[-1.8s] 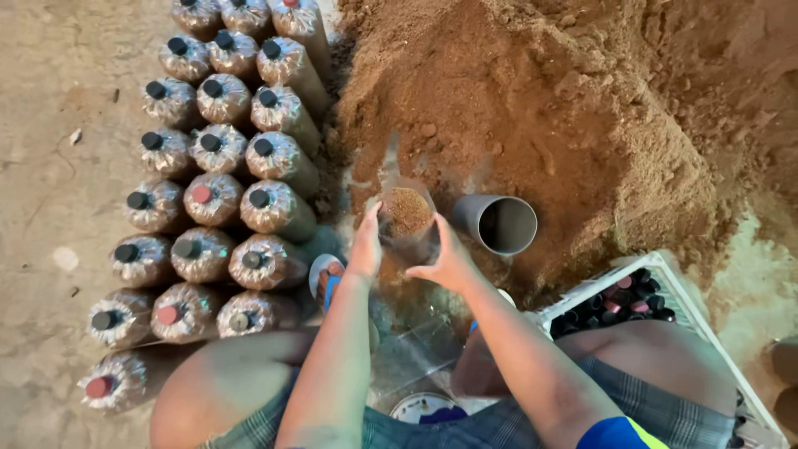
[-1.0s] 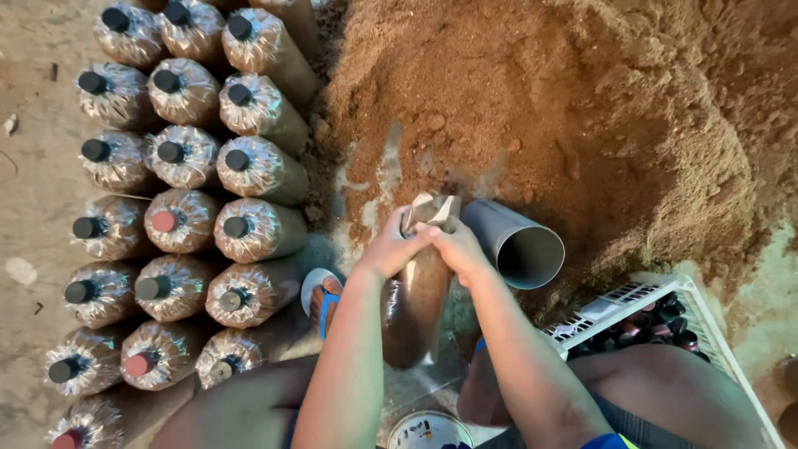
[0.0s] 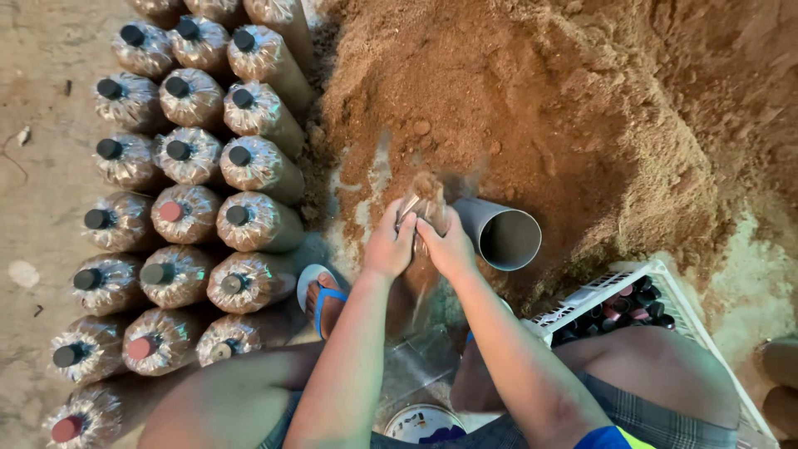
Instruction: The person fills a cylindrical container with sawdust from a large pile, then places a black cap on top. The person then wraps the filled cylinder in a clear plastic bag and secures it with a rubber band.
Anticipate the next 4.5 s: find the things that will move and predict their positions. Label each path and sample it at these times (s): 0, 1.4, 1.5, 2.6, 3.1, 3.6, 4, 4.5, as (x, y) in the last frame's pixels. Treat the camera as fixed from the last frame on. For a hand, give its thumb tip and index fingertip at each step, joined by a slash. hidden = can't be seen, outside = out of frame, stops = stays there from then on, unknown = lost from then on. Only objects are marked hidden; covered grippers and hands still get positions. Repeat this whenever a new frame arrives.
clear plastic bag of sawdust: (421, 237) (418, 243) (416, 249) (405, 239) stops
left hand: (410, 216)/(403, 201) (380, 246)/(385, 254) (386, 254)/(384, 260) (436, 259)/(401, 232) (403, 249)/(398, 243) (400, 245)/(390, 248) (430, 245)/(394, 232) (398, 244)/(395, 249)
right hand: (415, 218)/(435, 205) (441, 229)/(455, 244) (438, 234)/(448, 246) (400, 264)/(428, 212) (404, 273)/(424, 212) (400, 275)/(425, 217) (398, 270)/(425, 212) (398, 277)/(421, 211)

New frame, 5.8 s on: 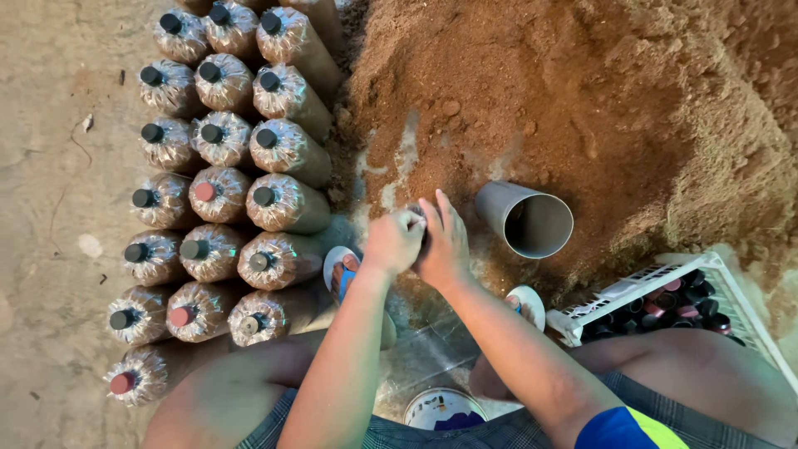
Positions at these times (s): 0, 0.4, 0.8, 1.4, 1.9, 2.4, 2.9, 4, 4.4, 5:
clear plastic bag of sawdust: (419, 234) (422, 235) (404, 230) (404, 239) (408, 229) (401, 230) (407, 232) (437, 228) stops
left hand: (421, 225)/(425, 224) (421, 229)/(422, 229) (398, 220)/(401, 206) (404, 223)/(408, 219) (382, 189)/(405, 180) (381, 196)/(404, 191) (391, 213)/(409, 209) (423, 241)/(435, 201) (433, 229)/(436, 219) (424, 222)/(424, 215)
right hand: (411, 250)/(422, 199) (419, 247)/(407, 204) (407, 230)/(406, 206) (415, 227)/(402, 215) (405, 208)/(407, 214) (396, 200)/(396, 209) (403, 209)/(417, 218) (427, 248)/(443, 192) (421, 260)/(454, 193) (420, 257)/(448, 189)

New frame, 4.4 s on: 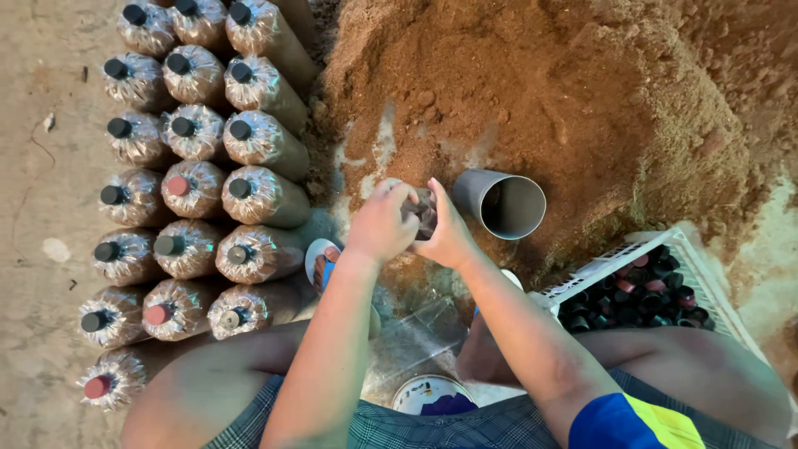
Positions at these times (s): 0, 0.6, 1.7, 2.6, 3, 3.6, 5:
clear plastic bag of sawdust: (420, 215) (417, 214) (407, 216) (400, 223) (393, 207) (390, 219) (405, 215)
left hand: (413, 214)/(415, 204) (404, 208)/(404, 201) (405, 207)/(407, 198) (348, 183)/(354, 192) (366, 171)/(394, 166) (368, 202)/(384, 192) (402, 201)/(395, 188)
right hand: (403, 246)/(432, 179) (401, 244)/(427, 175) (399, 234)/(400, 203) (401, 203)/(402, 209) (384, 184)/(387, 189) (379, 197)/(387, 198) (387, 248)/(420, 189)

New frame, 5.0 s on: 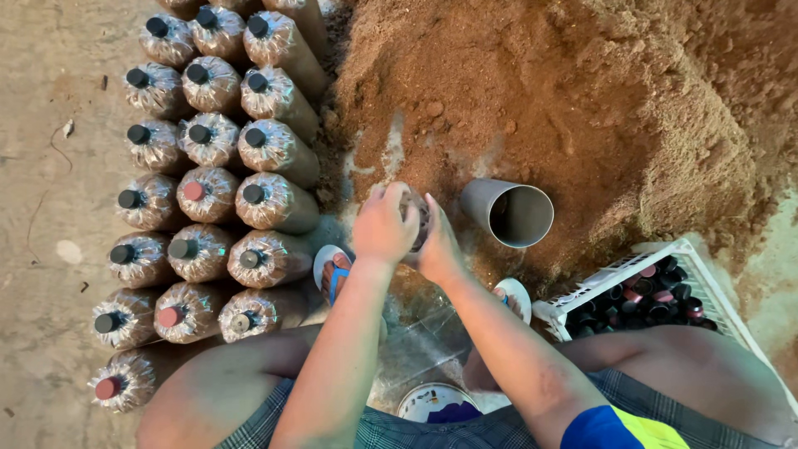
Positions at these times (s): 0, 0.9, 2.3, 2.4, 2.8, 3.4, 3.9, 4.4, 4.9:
clear plastic bag of sawdust: (415, 222) (426, 249) (561, 297) (564, 293) (557, 287) (567, 288) (562, 291) (555, 297) (556, 295)
black plastic cap ring: hidden hidden hidden hidden hidden hidden (598, 307) (587, 286) (583, 284)
left hand: (413, 208)/(406, 196) (439, 249)/(428, 249) (570, 310)/(584, 274) (567, 306)/(575, 277) (574, 288)/(571, 273) (585, 299)/(577, 285) (582, 292)/(569, 281) (574, 301)/(560, 287) (569, 293)/(561, 275)
right hand: (398, 255)/(430, 197) (418, 269)/(420, 222) (561, 289)/(564, 284) (559, 291)/(578, 280) (629, 284)/(609, 269) (567, 325)/(561, 321) (593, 313)/(605, 301) (581, 293)/(592, 279) (582, 294)/(589, 275)

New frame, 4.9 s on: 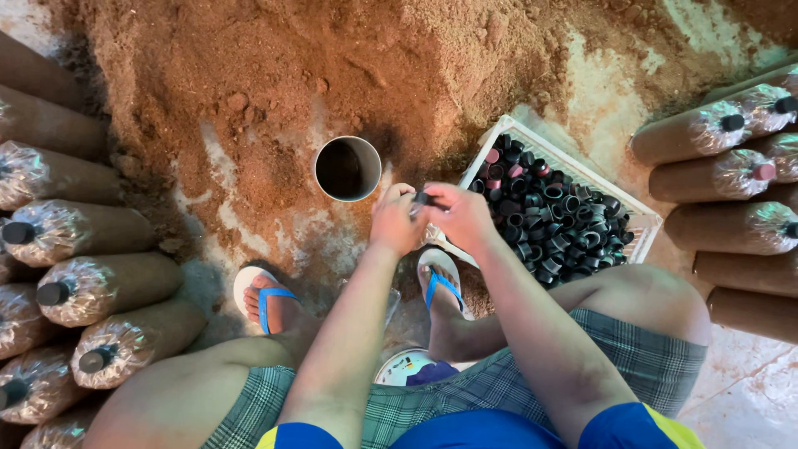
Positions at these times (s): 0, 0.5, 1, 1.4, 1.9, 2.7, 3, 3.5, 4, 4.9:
black plastic cap ring: (424, 198) (417, 204) (420, 211) (416, 214) (410, 220) (409, 217) (404, 221) (409, 217) stops
left hand: (428, 211)/(417, 199) (423, 211)/(417, 203) (419, 220)/(416, 195) (424, 223)/(414, 205) (422, 226)/(413, 202) (424, 225)/(413, 201) (417, 225)/(415, 202) (420, 223)/(414, 196) (425, 222)/(414, 201) (417, 222)/(416, 199)
right hand: (426, 208)/(426, 188) (421, 215)/(423, 206) (417, 216)/(415, 200) (424, 212)/(425, 216) (404, 236)/(407, 194) (410, 229)/(407, 194) (410, 216)/(419, 220) (415, 212)/(420, 213) (430, 207)/(432, 202) (421, 228)/(430, 237)

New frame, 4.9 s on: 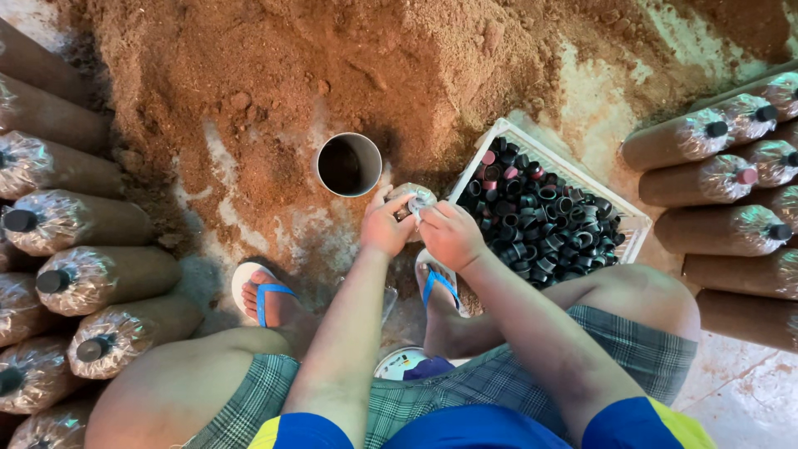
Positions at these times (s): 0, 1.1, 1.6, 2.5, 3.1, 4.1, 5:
left hand: (415, 217)/(414, 196) (403, 198)/(402, 204) (408, 207)/(408, 181) (413, 184)/(407, 198) (432, 202)/(428, 192) (393, 229)/(368, 207) (424, 215)/(417, 197)
right hand: (420, 221)/(428, 231) (421, 218)/(421, 219) (417, 210)/(429, 221) (413, 212)/(414, 189) (423, 213)/(431, 210) (399, 211)/(406, 185) (416, 233)/(427, 195)

